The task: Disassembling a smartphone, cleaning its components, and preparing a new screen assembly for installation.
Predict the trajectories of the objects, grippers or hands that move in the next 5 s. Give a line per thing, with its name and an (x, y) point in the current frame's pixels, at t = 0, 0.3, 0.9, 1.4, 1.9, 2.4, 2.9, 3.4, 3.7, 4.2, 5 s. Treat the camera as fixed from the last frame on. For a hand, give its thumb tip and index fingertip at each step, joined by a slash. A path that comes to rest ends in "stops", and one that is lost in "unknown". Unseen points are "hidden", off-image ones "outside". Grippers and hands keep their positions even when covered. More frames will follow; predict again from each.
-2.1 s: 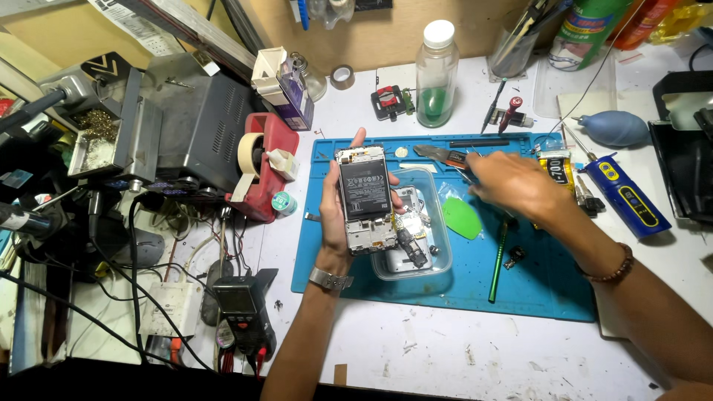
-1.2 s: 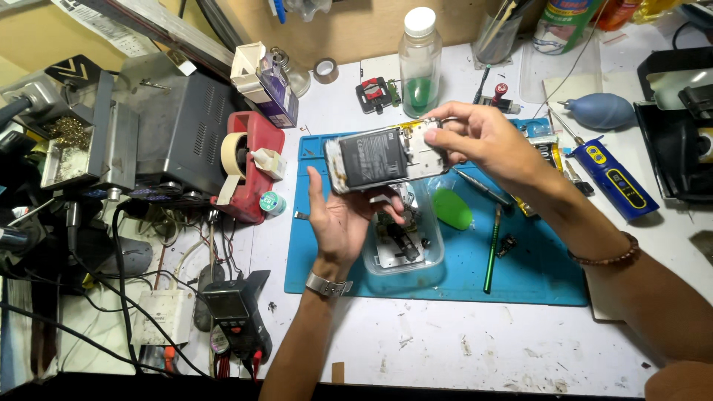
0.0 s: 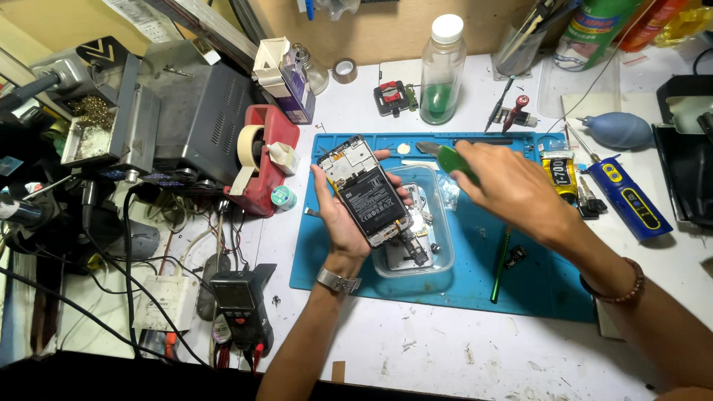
small green squeeze bottle: (456, 164) (419, 183) (417, 194) (416, 195) (413, 199) (416, 199) (414, 198) (407, 200) (405, 199) (420, 192) (414, 199)
left hand: (310, 170)/(387, 149) (314, 171)/(386, 151) (309, 175)/(375, 151) (310, 175)/(375, 151) (314, 184)/(372, 156) (309, 184)/(372, 155) (312, 184)/(367, 158) (319, 183)/(364, 160) (323, 185)/(365, 162) (315, 180)/(363, 162) (310, 180)/(365, 160)
right hand: (461, 176)/(458, 160) (422, 190)/(420, 186) (420, 199)/(417, 198) (420, 201)/(418, 202) (419, 208)/(417, 206) (422, 205)/(417, 201) (418, 207)/(414, 195) (415, 212)/(405, 206) (415, 211)/(404, 207) (422, 192)/(408, 184) (417, 204)/(412, 207)

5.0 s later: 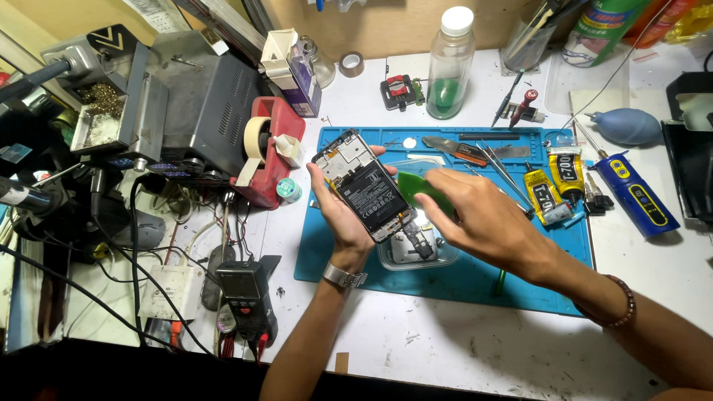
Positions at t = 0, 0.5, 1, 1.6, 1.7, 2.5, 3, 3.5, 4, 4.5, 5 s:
small green squeeze bottle: (421, 192) (421, 192) (420, 193) (419, 192) (419, 192) (423, 190) (411, 219) (389, 226) (401, 214) (483, 183) (416, 103)
left hand: (317, 171)/(372, 152) (316, 172)/(373, 152) (317, 172)/(373, 153) (317, 173)/(372, 153) (317, 173)/(371, 153) (324, 175)/(378, 155) (312, 174)/(379, 150) (310, 165)/(377, 148) (324, 162)/(388, 153) stops
right hand: (423, 197)/(419, 200) (425, 199)/(417, 197) (426, 201)/(417, 197) (425, 201)/(417, 198) (425, 201)/(418, 197) (427, 195)/(421, 196) (410, 225)/(405, 224) (421, 222)/(395, 217) (422, 219)/(413, 219) (503, 151)/(499, 135) (525, 168)/(527, 171)

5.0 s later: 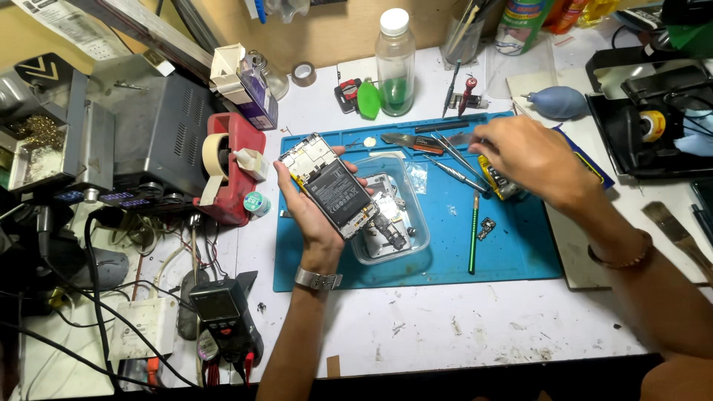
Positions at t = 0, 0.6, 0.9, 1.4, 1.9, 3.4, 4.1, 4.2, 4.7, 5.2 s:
opened smartphone: (328, 185) (330, 185) (330, 186) (338, 186) (349, 191) (378, 206) (373, 210) (377, 212) (385, 214) (372, 204)
black phone battery: (338, 194) (338, 195) (340, 194) (348, 197) (358, 201) (389, 217) (387, 215) (391, 216) (414, 206) (448, 188)
flat metal pry spatula: (459, 139) (469, 124) (473, 139) (459, 165) (489, 186) (434, 254) (422, 281) (426, 270) (477, 232) (508, 195)
left hand: (277, 164)/(341, 150) (275, 164)/(345, 149) (276, 168)/(344, 150) (285, 169)/(354, 152) (295, 180)/(359, 153) (336, 205)/(393, 179) (356, 217)/(366, 192) (360, 221)/(368, 193) (344, 220)/(388, 179) (318, 194)/(381, 166)
right hand: (474, 147)/(477, 151) (481, 130)/(488, 132) (501, 161)/(495, 141) (484, 193)/(471, 170) (476, 191)/(473, 190) (412, 260)/(420, 252) (410, 276)/(411, 268) (411, 266)/(413, 256) (444, 225)/(454, 228) (478, 195)/(488, 195)

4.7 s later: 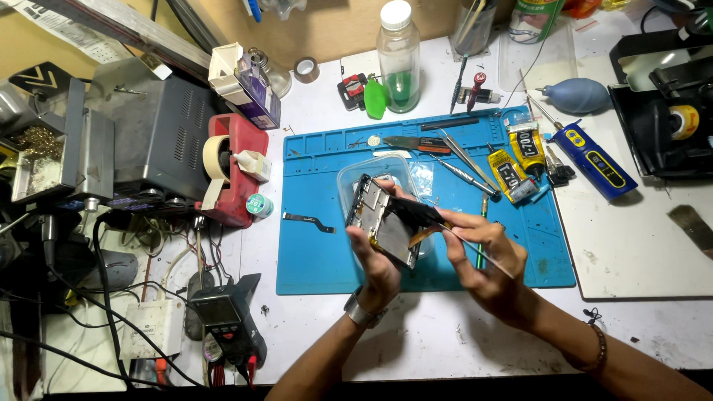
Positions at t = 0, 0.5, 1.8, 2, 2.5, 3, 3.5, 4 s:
opened smartphone: (383, 223) (370, 212) (393, 219) (403, 223) (383, 206) (398, 200) (456, 198) (438, 210)
black phone battery: (414, 214) (451, 194) hidden hidden hidden hidden hidden hidden
flat metal pry spatula: (477, 250) (513, 209) (446, 180) stops
left hand: (340, 230)/(387, 185) (313, 202)/(379, 172) (365, 192)/(415, 179) (380, 201)/(423, 172) (347, 203)/(344, 148) (384, 183)/(359, 135) (427, 230)/(412, 211) (434, 240)/(431, 177)
right hand: (445, 234)/(456, 238) (483, 203)/(494, 203) (430, 243)/(426, 216) (420, 254)/(420, 223) (402, 276)/(414, 234) (423, 256)/(421, 228) (523, 188)/(506, 157) (469, 217)/(468, 159)

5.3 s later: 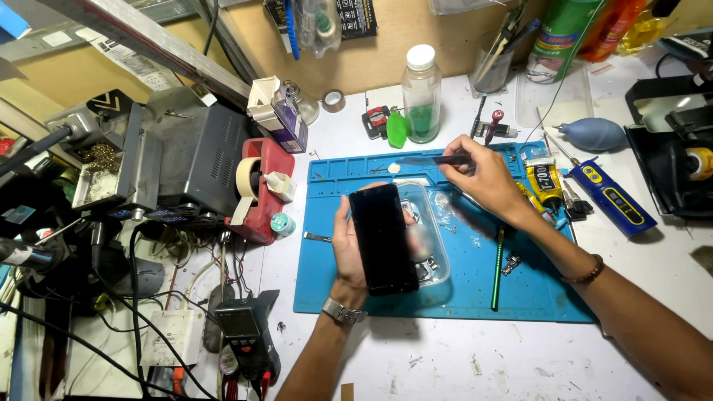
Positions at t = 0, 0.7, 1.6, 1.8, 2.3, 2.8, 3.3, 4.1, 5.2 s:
opened smartphone: (383, 239) (353, 227) (371, 236) (369, 234) (373, 236) (397, 254) (417, 264) stops
blade tool with orange and black handle: (441, 159) (445, 199) (423, 194) (418, 190) (419, 181) (436, 137) (479, 231) (476, 232) (477, 243)
clear plastic tub of phone parts: (410, 234) (409, 236) (380, 202) (374, 194) (363, 179) stops
left hand: (343, 199)/(391, 182) (309, 197)/(346, 173) (330, 200)/(371, 176) (326, 200)/(369, 176) (330, 202)/(380, 187) (357, 209)/(392, 202) (390, 227)/(426, 219) (399, 225)/(426, 223) (398, 233)/(425, 226)
right hand: (441, 171)/(443, 160) (423, 212)/(440, 217) (402, 206)/(411, 213) (399, 195)/(403, 205) (420, 168)/(416, 176) (442, 151)/(428, 148) (440, 226)/(438, 213) (431, 231)/(435, 231) (431, 236)/(435, 231)

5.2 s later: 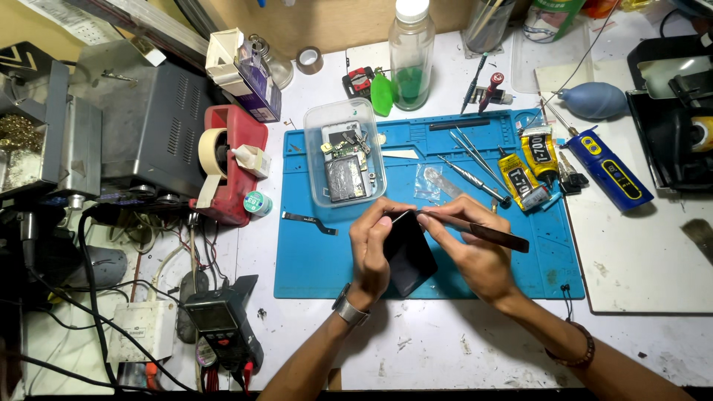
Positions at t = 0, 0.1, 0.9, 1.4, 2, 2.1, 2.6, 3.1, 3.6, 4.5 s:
opened smartphone: (408, 252) (407, 252) (399, 245) (405, 243) (407, 248) (407, 248) (409, 248) (407, 248) (402, 242) (397, 239)
blade tool with orange and black handle: (477, 229) (479, 235) (492, 229) (481, 238) (475, 239) (477, 241) (475, 247) (470, 250) (465, 247) (462, 238)
left hand: (386, 217)/(416, 207) (388, 220)/(418, 210) (373, 213)/(407, 202) (380, 211)/(411, 201) (383, 218)/(415, 207) (384, 218)/(416, 207) (384, 221)/(413, 211) (383, 223)/(410, 214) (374, 216)/(402, 206) (366, 205)/(392, 194)
right hand: (423, 218)/(427, 213) (422, 221)/(427, 214) (446, 198)/(450, 195) (422, 216)/(427, 208) (421, 217)/(424, 211) (421, 220)/(426, 214) (420, 222)/(423, 215) (415, 222)/(417, 218) (414, 227)/(416, 224) (423, 238)/(420, 239)

